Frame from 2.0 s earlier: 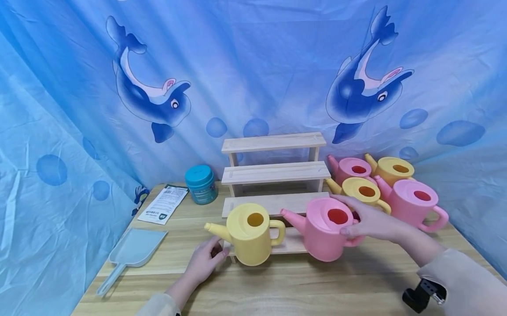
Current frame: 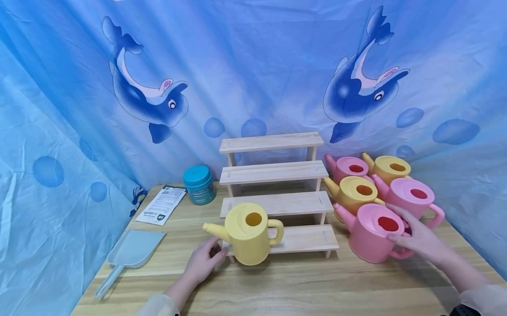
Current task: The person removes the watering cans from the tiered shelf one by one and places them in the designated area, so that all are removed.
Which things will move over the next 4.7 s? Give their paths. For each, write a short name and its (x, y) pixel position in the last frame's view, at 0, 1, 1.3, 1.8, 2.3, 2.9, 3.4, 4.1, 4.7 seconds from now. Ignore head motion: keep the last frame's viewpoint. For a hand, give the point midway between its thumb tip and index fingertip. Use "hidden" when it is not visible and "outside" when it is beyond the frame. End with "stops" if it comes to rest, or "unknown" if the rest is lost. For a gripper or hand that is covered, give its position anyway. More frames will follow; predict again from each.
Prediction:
yellow watering can: (249, 233) (249, 233) (249, 233) (249, 233) (249, 233) (249, 233) (249, 233) (258, 233) (279, 227)
right hand: (386, 222) (384, 222) (385, 223) (363, 197) (304, 195) (260, 209) (248, 215) (255, 219) (275, 212)

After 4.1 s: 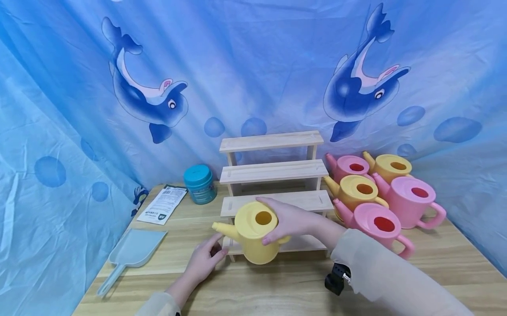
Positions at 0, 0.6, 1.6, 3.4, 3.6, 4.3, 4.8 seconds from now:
yellow watering can: (258, 233) (279, 226) (338, 193) (445, 216) (442, 225) (436, 236) (436, 236)
right hand: (255, 218) (274, 211) (340, 172) (467, 194) (463, 203) (454, 222) (454, 224)

